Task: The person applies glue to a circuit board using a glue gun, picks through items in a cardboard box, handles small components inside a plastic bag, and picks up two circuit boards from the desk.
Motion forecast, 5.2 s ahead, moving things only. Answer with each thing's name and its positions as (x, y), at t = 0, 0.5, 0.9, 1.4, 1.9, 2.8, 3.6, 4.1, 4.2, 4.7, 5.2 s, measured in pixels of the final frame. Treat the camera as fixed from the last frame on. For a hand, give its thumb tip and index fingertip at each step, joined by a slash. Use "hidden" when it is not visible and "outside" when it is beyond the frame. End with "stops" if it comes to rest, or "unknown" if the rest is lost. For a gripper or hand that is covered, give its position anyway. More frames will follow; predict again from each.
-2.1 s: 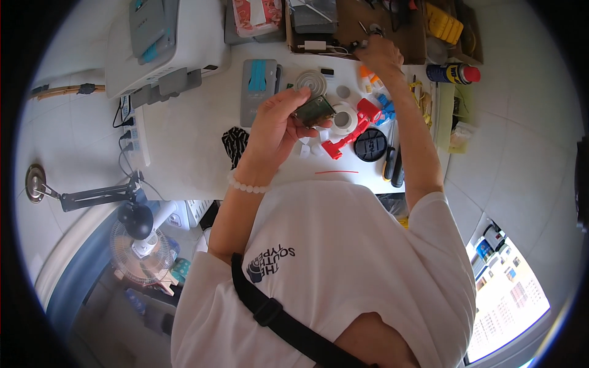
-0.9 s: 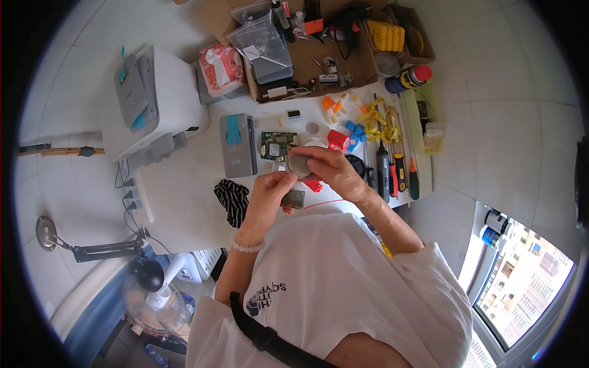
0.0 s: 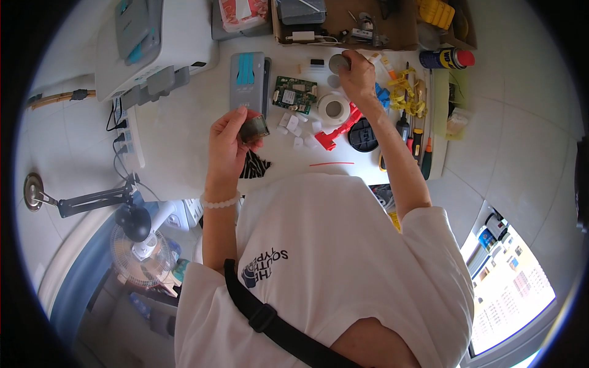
ridged round metal disc: (330, 77) (336, 61) stops
small dark green circuit board: (253, 129) (247, 131) (243, 140) (247, 144) (254, 142) hidden hidden hidden hidden hidden hidden
green circuit board with white label: (294, 96) (294, 96) (279, 100) (275, 101) (280, 102) (267, 142) (240, 150) (244, 144) (246, 144) (257, 128) (290, 107)
green circuit board with metal shield: hidden hidden hidden hidden hidden (289, 92) (283, 88) (284, 87) (283, 91) (281, 82) (315, 80)
left hand: (241, 109)/(255, 117) (234, 114)/(248, 120) (229, 124)/(242, 127) (234, 131)/(248, 133) (242, 130)/(255, 129) (241, 117)/(270, 108) (236, 128)/(245, 122) (241, 123)/(248, 117) (243, 123)/(248, 115) (250, 111)/(253, 105) (264, 88)/(282, 85)
right hand: (342, 66)/(343, 56) (335, 78)/(335, 70) (307, 94)/(302, 82) (304, 96)/(299, 86) (300, 93)/(297, 85) (289, 122)/(290, 111) (305, 94)/(297, 86) (302, 88)/(298, 80) (300, 90)/(295, 81) (294, 92)/(297, 81) (321, 83)/(326, 71)

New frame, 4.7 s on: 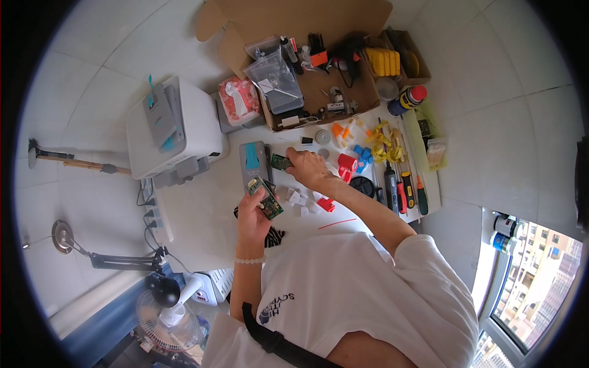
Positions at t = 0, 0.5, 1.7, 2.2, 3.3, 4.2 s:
green circuit board with white label: (265, 198) (281, 182) (292, 197) (266, 198) (265, 191) (268, 166)
green circuit board with metal shield: (283, 163) (306, 157) (301, 175) (283, 172) (280, 168) (285, 140)
larger clear zip bag with white label: (274, 80) (274, 80) (274, 80) (273, 79) (262, 70) (327, 66)
left hand: (260, 189)/(262, 184) (268, 169)/(282, 165) (283, 183)/(295, 175) (257, 184)/(270, 175) (257, 178)/(269, 169) (258, 152)/(270, 144)
right hand: (294, 169)/(295, 159) (310, 158)/(312, 148) (305, 168)/(306, 163) (289, 78)/(294, 72) (277, 73)/(279, 71) (337, 65)/(336, 64)

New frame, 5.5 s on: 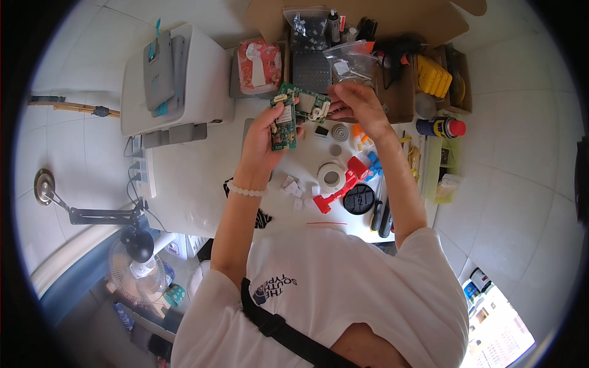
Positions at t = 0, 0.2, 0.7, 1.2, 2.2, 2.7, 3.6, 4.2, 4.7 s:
small dark green circuit board: hidden hidden hidden hidden hidden (306, 109) (356, 83) (346, 87) (324, 59)
green circuit board with white label: (283, 122) (286, 120) (288, 118) (285, 125) (288, 123) (290, 116) (315, 85) (310, 60) (308, 59)
green circuit board with metal shield: (308, 103) (309, 103) (317, 72) (308, 63) (307, 61) (307, 61) (307, 61) hidden hidden
left hand: (275, 105)/(292, 99) (280, 103)/(296, 98) (282, 103)/(298, 99) (281, 110)/(296, 108) (284, 110)/(299, 107) (282, 100)/(296, 96) (301, 81)/(303, 78) (298, 64)/(298, 62) (293, 67)/(297, 62)
right hand: (337, 87)/(330, 89) (323, 99)/(319, 98) (330, 71)/(329, 65) (321, 58)/(325, 50) (324, 56)/(331, 53) (315, 112)/(309, 99) (368, 91)/(366, 87) (355, 95)/(353, 91) (335, 68)/(333, 67)

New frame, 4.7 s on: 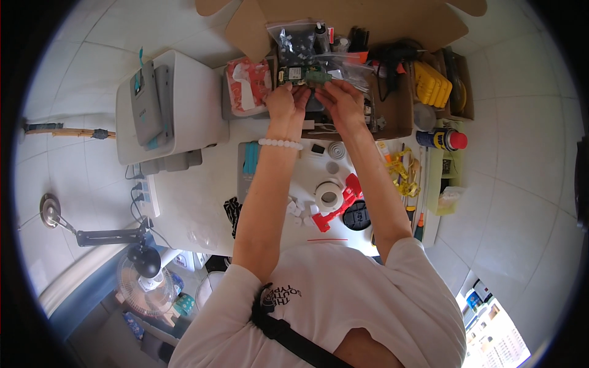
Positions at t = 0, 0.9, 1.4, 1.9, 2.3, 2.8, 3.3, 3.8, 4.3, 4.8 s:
small dark green circuit board: (316, 75) (294, 74) (295, 74) (299, 73) (297, 76) (297, 76) (297, 76) (297, 76) hidden hidden
larger clear zip bag with white label: (348, 70) (348, 70) (348, 70) (348, 70) (345, 77) (345, 89) (327, 150) (300, 143) (337, 90) (345, 92)
left hand: (286, 83)/(290, 77) (287, 87)/(290, 84) (280, 84)/(288, 85) (280, 79)/(290, 85) (283, 93)/(291, 94) (288, 129)/(295, 123) (307, 145)/(298, 111) (302, 127)/(304, 108) (282, 89)/(286, 88) (285, 88)/(289, 88)
right hand: (329, 82)/(327, 81) (305, 73)/(310, 74) (310, 87)/(317, 78) (310, 100)/(311, 85) (357, 76)/(369, 64) (363, 80)/(364, 77) (351, 133)/(349, 127) (322, 125)/(316, 116) (351, 95)/(347, 99) (361, 88)/(357, 91)

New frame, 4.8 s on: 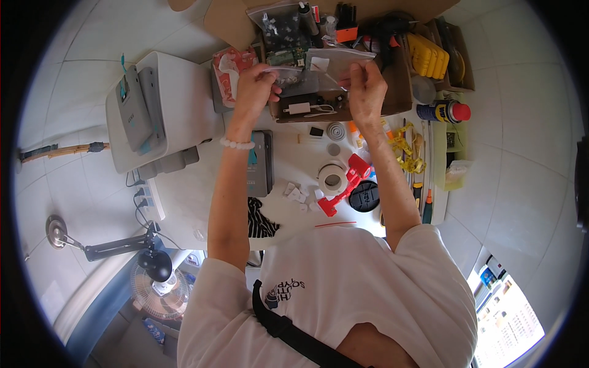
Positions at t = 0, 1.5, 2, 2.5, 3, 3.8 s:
larger clear zip bag with white label: (337, 70) (296, 81) (292, 74) stops
left hand: (274, 73)/(279, 73) (275, 93)/(269, 81) (268, 78)/(271, 78) (264, 86)/(266, 86) (262, 92)/(255, 85) (296, 99)/(298, 94)
right hand: (354, 64)/(349, 68) (315, 77)/(312, 79) (323, 79)/(323, 70) (301, 110)/(301, 103) (318, 121)/(313, 114) (331, 90)/(321, 85)

